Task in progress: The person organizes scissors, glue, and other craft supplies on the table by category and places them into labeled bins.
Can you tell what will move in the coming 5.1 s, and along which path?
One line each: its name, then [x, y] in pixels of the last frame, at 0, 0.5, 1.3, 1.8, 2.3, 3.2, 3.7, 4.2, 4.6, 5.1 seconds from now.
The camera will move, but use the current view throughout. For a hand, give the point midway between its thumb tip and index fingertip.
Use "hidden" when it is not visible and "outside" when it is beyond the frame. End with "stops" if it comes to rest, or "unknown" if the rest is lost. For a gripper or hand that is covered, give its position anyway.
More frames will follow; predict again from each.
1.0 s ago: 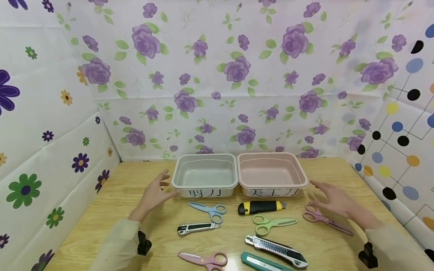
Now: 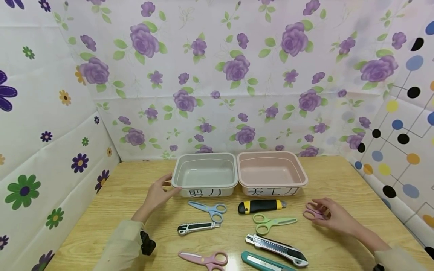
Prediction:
small pink scissors: [324, 218] [327, 218] [326, 219] [326, 219] [318, 207] [283, 184] [264, 178] [249, 172] [235, 171] [223, 171]
right hand: [306, 209] [315, 211] [314, 213] [313, 213] [303, 202] [270, 182] [253, 176] [240, 171] [225, 169] [213, 169]

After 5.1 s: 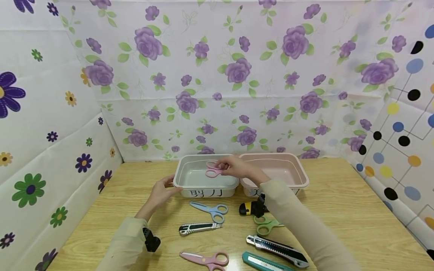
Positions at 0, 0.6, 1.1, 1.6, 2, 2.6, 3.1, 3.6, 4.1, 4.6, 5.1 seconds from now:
small pink scissors: [224, 172] [215, 174] [215, 175] [206, 185] stops
right hand: [215, 170] [205, 172] [207, 173] [211, 172] [221, 175] [238, 183] [261, 198] [278, 209] [281, 218] [283, 220] [285, 222]

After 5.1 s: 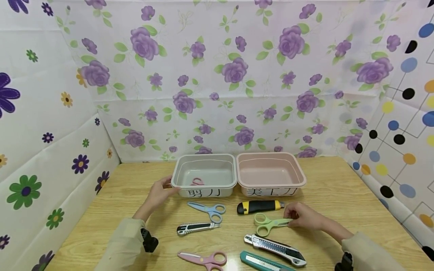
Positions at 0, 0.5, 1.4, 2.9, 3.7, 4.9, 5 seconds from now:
green scissors: [273, 224] [272, 221] [263, 208] [222, 173] [215, 176] [201, 186] [201, 186]
right hand: [282, 221] [282, 220] [275, 205] [235, 172] [226, 174] [216, 173] [217, 172]

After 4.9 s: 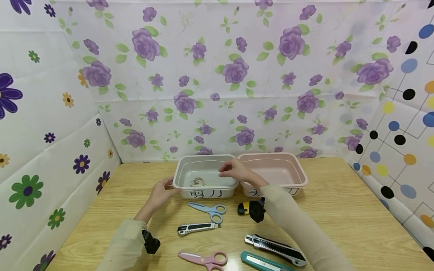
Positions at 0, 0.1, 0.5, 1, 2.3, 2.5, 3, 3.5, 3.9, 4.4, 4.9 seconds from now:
pink scissors with broad blades: [205, 260] [205, 260] [205, 260] [205, 260] [205, 260] [205, 260] [206, 261] [206, 261] [208, 258] [211, 252] [215, 229]
right hand: [217, 173] [217, 172] [223, 176] [226, 186] [216, 242] [214, 249] [211, 258] [214, 260] [215, 254] [218, 246] [221, 225]

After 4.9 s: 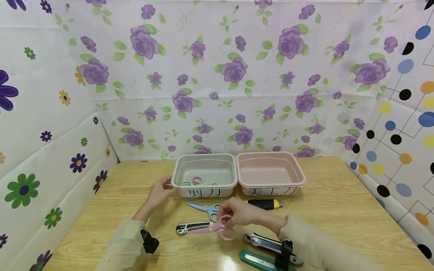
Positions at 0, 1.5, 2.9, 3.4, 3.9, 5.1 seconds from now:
pink scissors with broad blades: [214, 228] [217, 180] [217, 181] [211, 186] stops
right hand: [220, 224] [222, 176] [217, 168] [219, 168] [215, 186] [215, 208]

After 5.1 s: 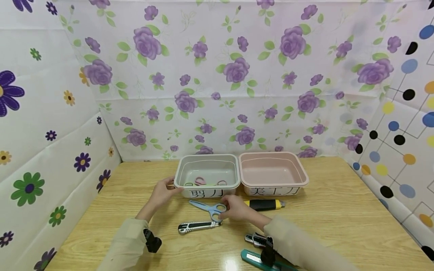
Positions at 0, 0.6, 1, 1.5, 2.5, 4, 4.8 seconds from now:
blue scissors: [210, 209] [209, 211] [210, 212] [210, 213] [213, 208] [218, 177] [219, 174]
right hand: [217, 208] [218, 209] [218, 210] [218, 209] [220, 202] [226, 172] [225, 168]

